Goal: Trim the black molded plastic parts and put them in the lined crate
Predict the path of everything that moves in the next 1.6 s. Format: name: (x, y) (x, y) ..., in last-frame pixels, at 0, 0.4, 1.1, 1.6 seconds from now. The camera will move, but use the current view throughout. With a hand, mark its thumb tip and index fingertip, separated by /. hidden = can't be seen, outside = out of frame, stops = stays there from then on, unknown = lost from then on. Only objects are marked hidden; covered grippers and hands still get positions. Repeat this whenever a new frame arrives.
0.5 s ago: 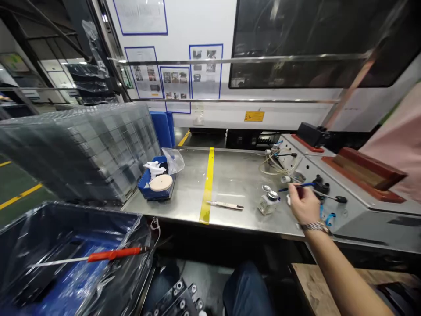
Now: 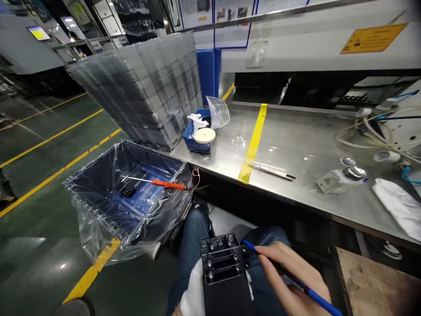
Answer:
black molded plastic part: (225, 276) (226, 280) (228, 286) (227, 290)
blue pen-shaped deburring tool: (291, 277) (271, 281) (265, 288) (256, 292)
right hand: (265, 258)/(257, 253) (246, 261)/(237, 256) (244, 276)/(235, 270) (229, 275)/(221, 270)

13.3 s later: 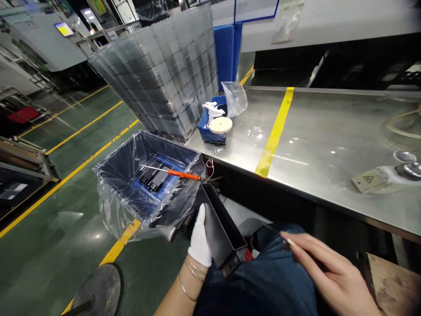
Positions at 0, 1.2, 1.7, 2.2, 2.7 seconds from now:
black molded plastic part: (221, 230) (234, 252) (230, 255) (247, 281) (248, 288)
white-handled scraper knife: (291, 243) (257, 237) (291, 258) (280, 252) (266, 272)
left hand: (204, 207)/(222, 204) (226, 226)/(249, 236) (241, 258)/(242, 220) (245, 241)/(262, 256) (239, 244)/(264, 262)
right hand: (291, 251)/(281, 241) (247, 237)/(253, 250) (284, 253)/(280, 259) (288, 264)/(272, 250) (274, 281)/(262, 271)

